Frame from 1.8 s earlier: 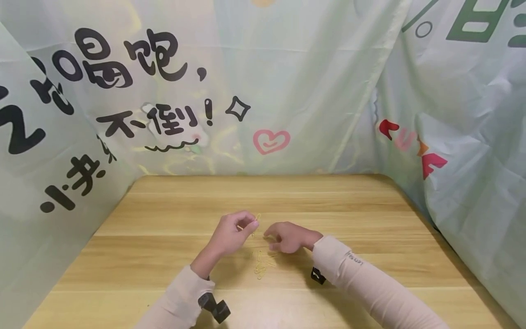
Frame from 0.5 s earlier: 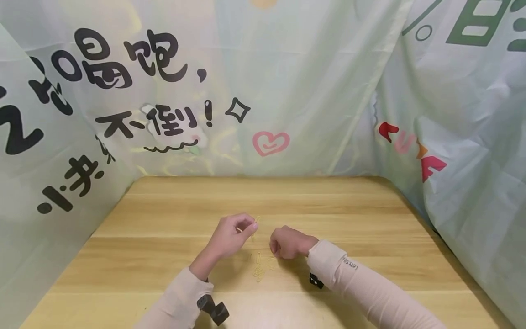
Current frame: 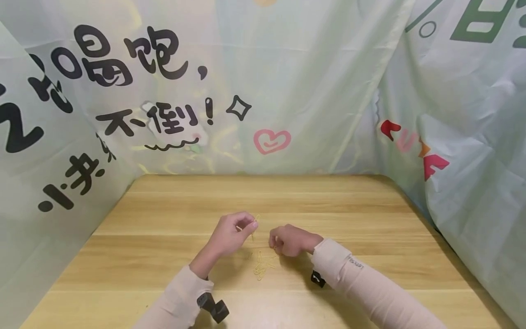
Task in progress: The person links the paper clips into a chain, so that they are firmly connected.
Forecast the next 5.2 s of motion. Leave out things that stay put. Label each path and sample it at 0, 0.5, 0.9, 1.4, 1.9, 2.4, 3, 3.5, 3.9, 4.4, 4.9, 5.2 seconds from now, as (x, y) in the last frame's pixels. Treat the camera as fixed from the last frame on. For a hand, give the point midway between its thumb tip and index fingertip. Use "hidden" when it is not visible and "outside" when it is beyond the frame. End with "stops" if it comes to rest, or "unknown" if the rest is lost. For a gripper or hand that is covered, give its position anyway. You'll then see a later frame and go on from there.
yellow paper clip: (272, 249) (274, 240) (275, 233) (273, 228) (272, 223) stops
right hand: (282, 251) (278, 241) (278, 238) (276, 232) (273, 226) (272, 222) stops

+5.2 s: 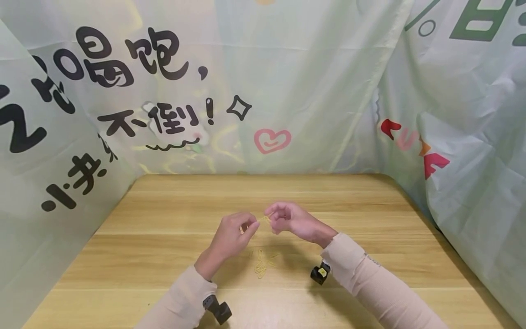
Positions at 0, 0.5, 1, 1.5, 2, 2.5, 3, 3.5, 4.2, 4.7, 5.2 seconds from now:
yellow paper clip chain: (260, 227) (263, 230) (262, 231) (265, 232) (260, 235) (252, 233) stops
right hand: (273, 221) (276, 214) (272, 217) (270, 218) (270, 221) (269, 232) (269, 253) (271, 273) (273, 272) (275, 269) (279, 266)

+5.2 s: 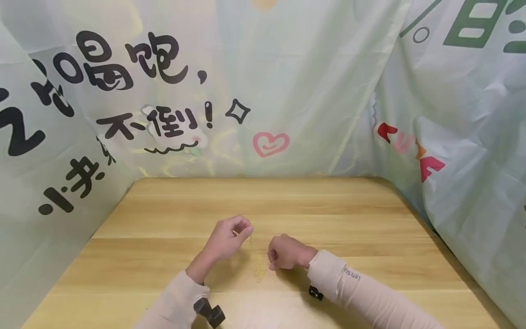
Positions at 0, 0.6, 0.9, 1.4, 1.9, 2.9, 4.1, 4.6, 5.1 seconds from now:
yellow paper clip: hidden hidden (270, 247) (273, 239) (271, 236) (270, 231) (271, 219) stops
left hand: (256, 230) (257, 231) (258, 231) (258, 232) (259, 231) (259, 232) (265, 229) (268, 230) (269, 231)
right hand: (277, 269) (278, 268) (275, 256) (273, 249) (271, 241) (270, 234) (276, 221) stops

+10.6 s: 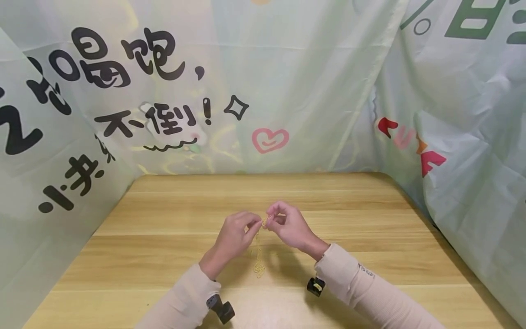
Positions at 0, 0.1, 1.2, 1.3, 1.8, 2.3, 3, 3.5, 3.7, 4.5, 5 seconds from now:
yellow paper clip chain: (257, 239) (257, 238) (255, 237) (256, 238) (259, 234) (259, 235) (251, 231) stops
left hand: (266, 224) (266, 224) (263, 226) (264, 227) (267, 222) (268, 226) (259, 218) stops
right hand: (272, 221) (272, 221) (276, 217) (275, 215) (270, 214) (267, 216) (270, 219) (265, 241) (263, 246) (261, 255) (270, 258)

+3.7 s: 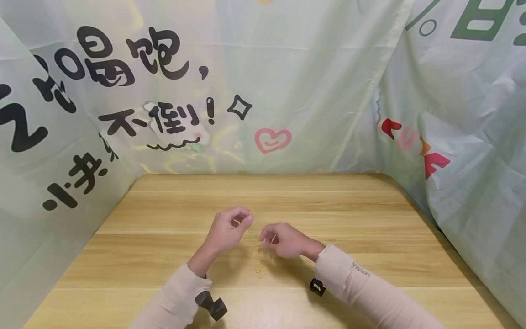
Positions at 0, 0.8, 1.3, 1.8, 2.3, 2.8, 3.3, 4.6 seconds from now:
yellow paper clip: hidden hidden hidden (265, 245) (267, 235) (267, 230) (269, 223) (265, 218)
left hand: (257, 219) (259, 221) (259, 221) (258, 222) (258, 222) (258, 222) (259, 223) (264, 228)
right hand: (265, 247) (263, 256) (272, 258) (274, 252) (270, 238) (269, 231) (269, 225) (267, 220)

